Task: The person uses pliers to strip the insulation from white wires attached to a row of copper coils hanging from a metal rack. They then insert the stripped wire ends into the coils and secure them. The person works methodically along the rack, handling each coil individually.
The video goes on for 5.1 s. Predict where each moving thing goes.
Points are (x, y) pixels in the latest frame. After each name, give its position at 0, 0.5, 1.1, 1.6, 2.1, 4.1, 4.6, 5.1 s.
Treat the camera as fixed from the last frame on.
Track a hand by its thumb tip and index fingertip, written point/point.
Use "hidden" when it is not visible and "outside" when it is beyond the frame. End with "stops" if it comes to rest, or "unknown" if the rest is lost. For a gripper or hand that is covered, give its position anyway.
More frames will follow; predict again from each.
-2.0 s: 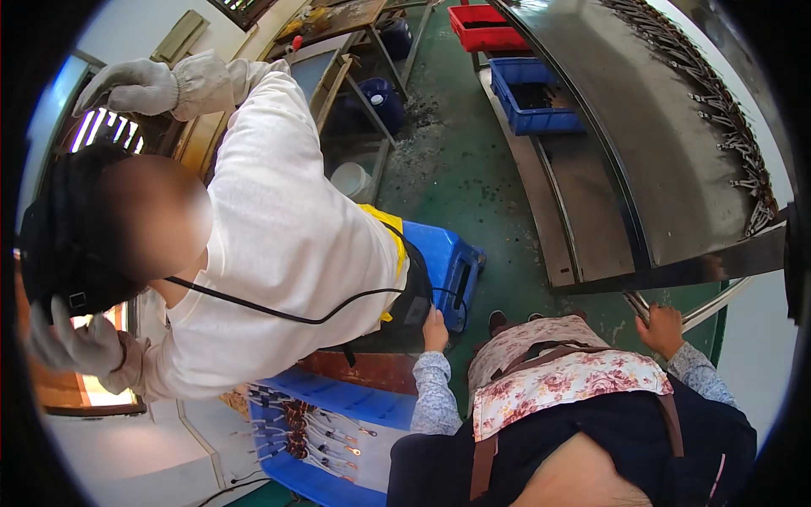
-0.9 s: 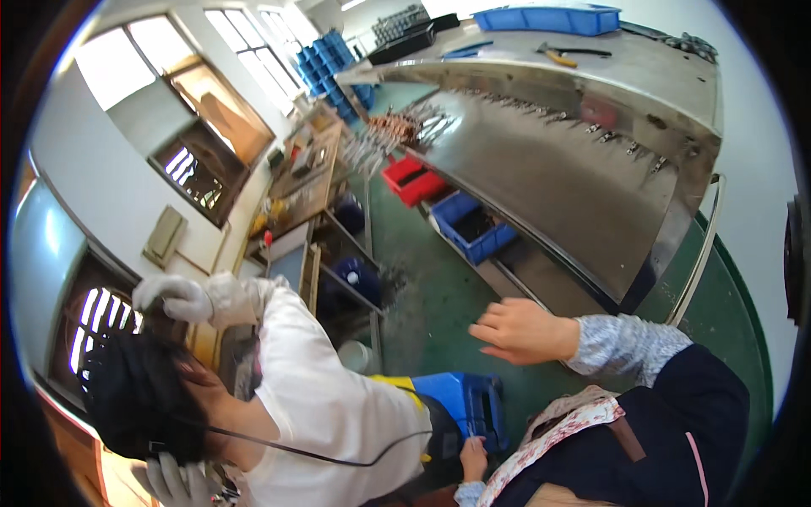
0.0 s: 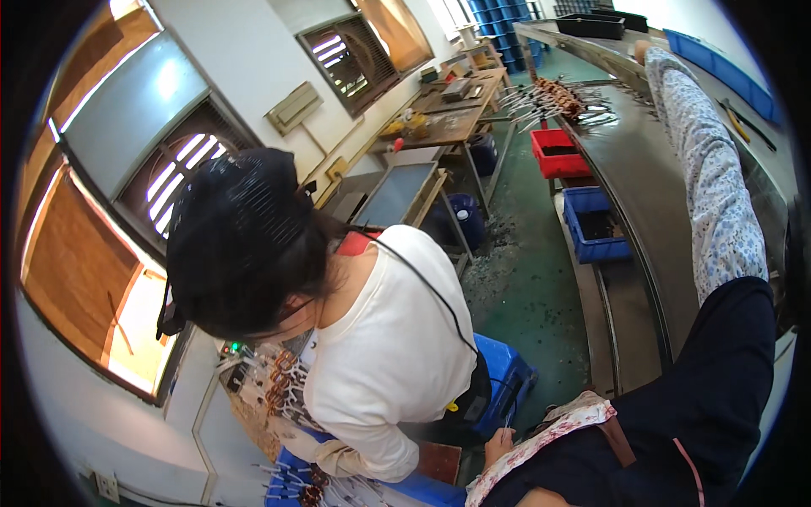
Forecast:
blue-handled cutting pliers: (659, 42) (652, 24) (647, 277) (640, 484) (692, 499) hidden hidden hidden
bunch of short white plastic strips: (508, 425) (510, 429) (564, 423) (610, 479) (684, 489) hidden hidden hidden
left hand: (509, 430)/(512, 430) (513, 437)/(517, 437) (560, 429)/(562, 435) (617, 485)/(618, 488) (685, 496)/outside unknown
right hand: (641, 57)/(640, 55) (654, 23)/(649, 27) (648, 268)/(636, 287) (637, 495)/(632, 502) unknown

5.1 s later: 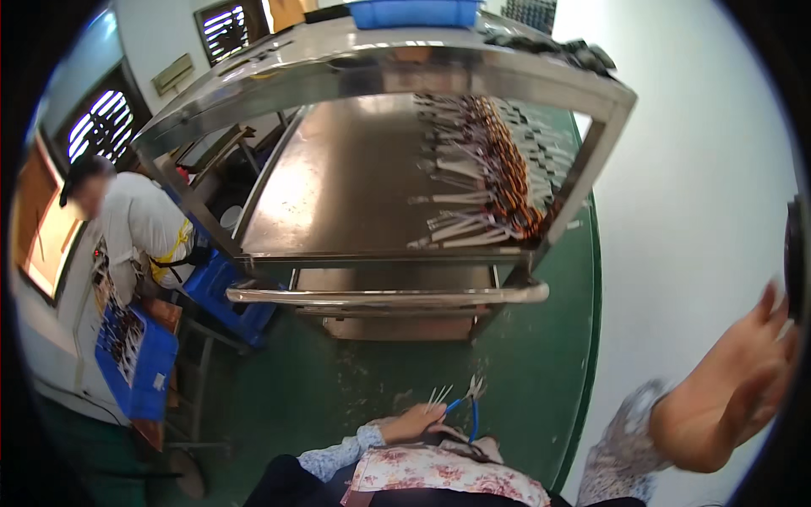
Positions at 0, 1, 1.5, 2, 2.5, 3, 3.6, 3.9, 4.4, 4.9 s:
blue-handled cutting pliers: (470, 402) (449, 400) (444, 399) (453, 395) hidden hidden (603, 318) (624, 288) (606, 196) (536, 165)
bunch of short white plastic strips: (437, 399) (424, 397) (418, 399) (429, 392) (410, 396) (445, 393) (575, 320) (598, 288) (580, 233) (566, 210)
left hand: (444, 408)/(438, 425) (430, 403)/(427, 418) (424, 405)/(422, 421) (432, 403)/(428, 417) (417, 406)/(418, 419) (449, 404)/(447, 413) (584, 325)/(581, 347) (607, 287)/(607, 302) (596, 233)/(596, 242) (572, 201)/(576, 207)

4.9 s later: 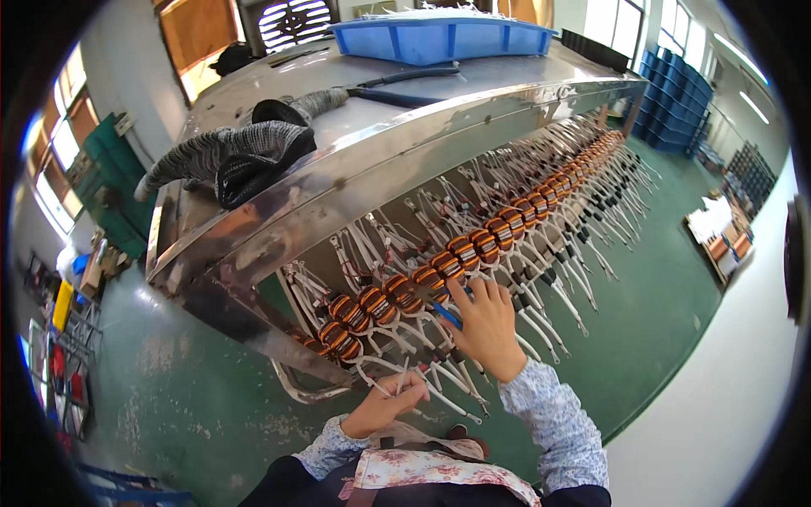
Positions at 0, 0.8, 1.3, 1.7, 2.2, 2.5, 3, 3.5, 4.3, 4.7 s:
blue-handled cutting pliers: (441, 309) (428, 284) (455, 262) (515, 280) (481, 245) (422, 222) (435, 230) (428, 223) (463, 227) (446, 289)
bunch of short white plastic strips: (393, 382) (378, 362) (409, 283) (404, 270) (373, 226) (392, 252) (402, 252) (392, 249) (386, 259) (387, 258)
left hand: (421, 386)/(425, 398) (402, 354)/(411, 367) (414, 282)/(409, 279) (386, 270)/(388, 271) (391, 231)/(400, 237) (394, 257)/(388, 255) (407, 256)/(399, 264) (414, 265)/(410, 271) (402, 249)/(403, 268) (401, 248)/(400, 269)
right hand: (448, 319)/(454, 281) (443, 285)/(443, 271) (453, 277)/(450, 257) (517, 296)/(505, 282) (478, 255)/(467, 257) (418, 238)/(413, 239) (429, 224)/(429, 224) (420, 229)/(417, 226) (450, 216)/(442, 233) (441, 267)/(426, 300)

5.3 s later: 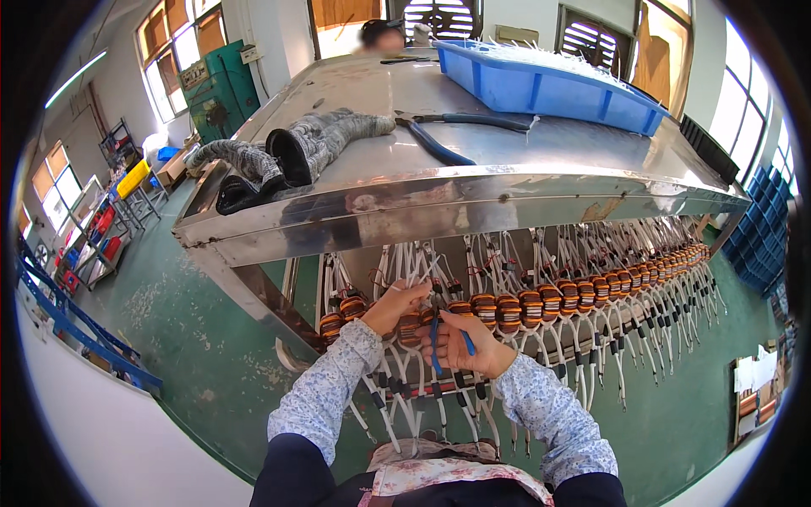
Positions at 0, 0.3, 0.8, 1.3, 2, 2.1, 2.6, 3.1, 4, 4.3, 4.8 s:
blue-handled cutting pliers: (444, 331) (445, 330) (446, 333) (438, 334) (450, 328) (454, 338) (501, 353) (504, 360) (461, 320) (466, 317) (467, 308)
bunch of short white plastic strips: (413, 279) (412, 280) (413, 280) (406, 280) (397, 276) (388, 278) (476, 278) (465, 273) (446, 263) stops
left hand: (430, 284)/(420, 300) (428, 284)/(417, 300) (428, 282)/(418, 299) (427, 284)/(421, 296) (415, 278)/(413, 293) (404, 270)/(403, 289) (473, 283)/(466, 287) (457, 289)/(458, 288) (460, 270)/(450, 285) stops
right hand: (443, 310)/(424, 332) (442, 317)/(432, 337) (448, 314)/(422, 335) (442, 315)/(418, 336) (447, 313)/(431, 328) (456, 322)/(436, 337) (500, 343)/(480, 354) (503, 353)/(483, 362) (471, 299)/(441, 321) (473, 296)/(448, 324) (468, 292)/(448, 319)

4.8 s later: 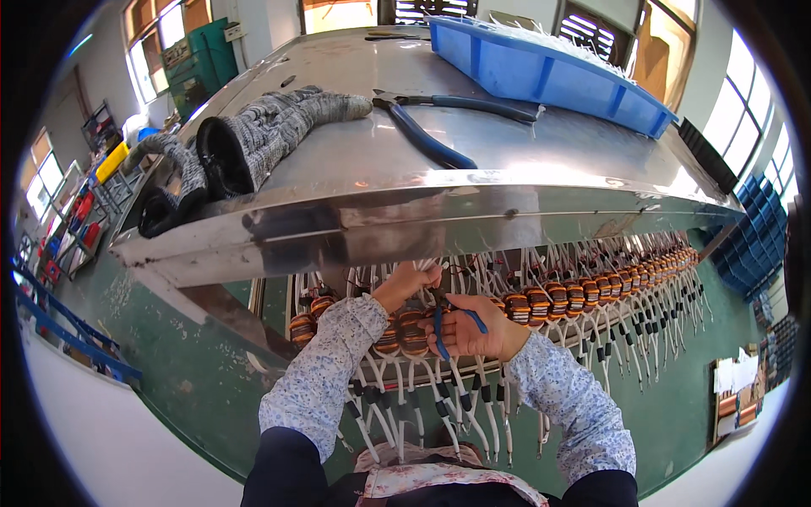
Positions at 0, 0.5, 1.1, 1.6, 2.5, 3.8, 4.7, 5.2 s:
blue-handled cutting pliers: (447, 312) (450, 317) (498, 331) (497, 333) (481, 295) (480, 293) (505, 292) (503, 271)
bunch of short white plastic strips: (423, 265) (424, 255) (431, 248) (460, 246) hidden hidden hidden (482, 301)
left hand: (443, 269)/(431, 284) (439, 268)/(426, 284) (459, 254)/(451, 260) (467, 259)/(458, 265) (455, 240)/(454, 260) (438, 263)/(440, 261) (463, 250)/(464, 261) (463, 297)/(465, 295)
right hand: (449, 294)/(426, 323) (445, 294)/(429, 323) (495, 324)/(476, 333) (497, 323)/(474, 343) (482, 275)/(465, 310) (481, 273)/(462, 305) (494, 284)/(491, 303) (514, 281)/(506, 254)

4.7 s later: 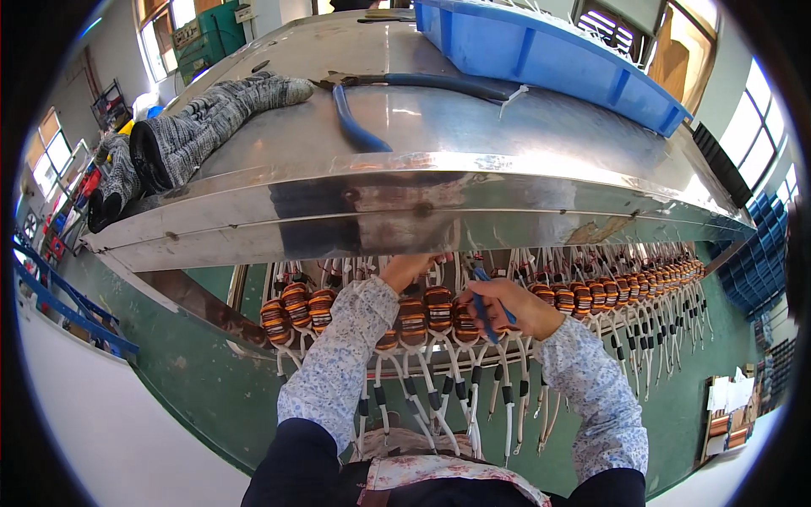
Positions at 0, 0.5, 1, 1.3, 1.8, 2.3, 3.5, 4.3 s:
blue-handled cutting pliers: (483, 292) (485, 268) (472, 269) (475, 262) (463, 264) (477, 268) (482, 270) (497, 264)
bunch of short white plastic strips: hidden (461, 298) (448, 296) (456, 290) (457, 296) (460, 282) (462, 256) (471, 257)
left hand: (444, 242)/(445, 254) (441, 292)/(444, 290) (430, 293)/(445, 286) (434, 291)/(447, 285) (438, 294)/(450, 287) (445, 285)/(448, 286) (465, 275)/(458, 271) (469, 276)/(458, 269)
right hand: (471, 282)/(468, 302) (497, 279)/(490, 250) (485, 274)/(475, 249) (486, 272)/(479, 249) (477, 273)/(476, 258) (496, 266)/(481, 249) (466, 263)/(462, 271) (483, 259)/(476, 268)

